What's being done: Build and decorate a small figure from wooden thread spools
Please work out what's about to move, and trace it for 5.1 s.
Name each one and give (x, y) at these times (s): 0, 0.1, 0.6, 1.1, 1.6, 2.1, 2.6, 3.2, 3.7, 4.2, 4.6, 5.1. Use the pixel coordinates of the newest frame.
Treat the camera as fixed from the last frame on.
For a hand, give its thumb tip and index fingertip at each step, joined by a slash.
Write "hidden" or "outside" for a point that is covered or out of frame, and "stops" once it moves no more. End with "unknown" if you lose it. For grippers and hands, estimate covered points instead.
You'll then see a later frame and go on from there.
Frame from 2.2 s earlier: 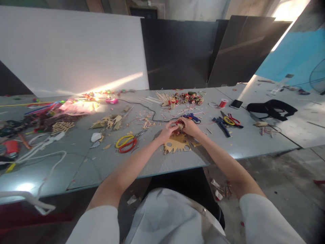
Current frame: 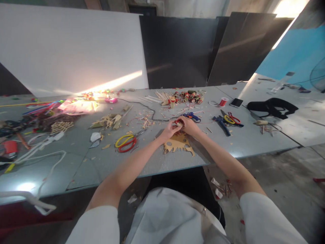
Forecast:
left hand: (182, 127)/(179, 123) (182, 127)/(179, 123) (182, 127)/(178, 122) (182, 127)/(178, 122) (182, 127)/(178, 122) (181, 128)/(178, 122) (182, 128)/(178, 122) (181, 128)/(178, 121) (176, 123)/(175, 118) (172, 121)/(174, 119) stops
right hand: (181, 126)/(177, 122) (180, 125)/(177, 122) (181, 126)/(176, 122) (181, 126)/(176, 121) (181, 126)/(177, 122) (179, 125)/(177, 122) (180, 125)/(176, 122) (180, 125)/(176, 121) (178, 124)/(175, 117) (182, 118)/(180, 119) stops

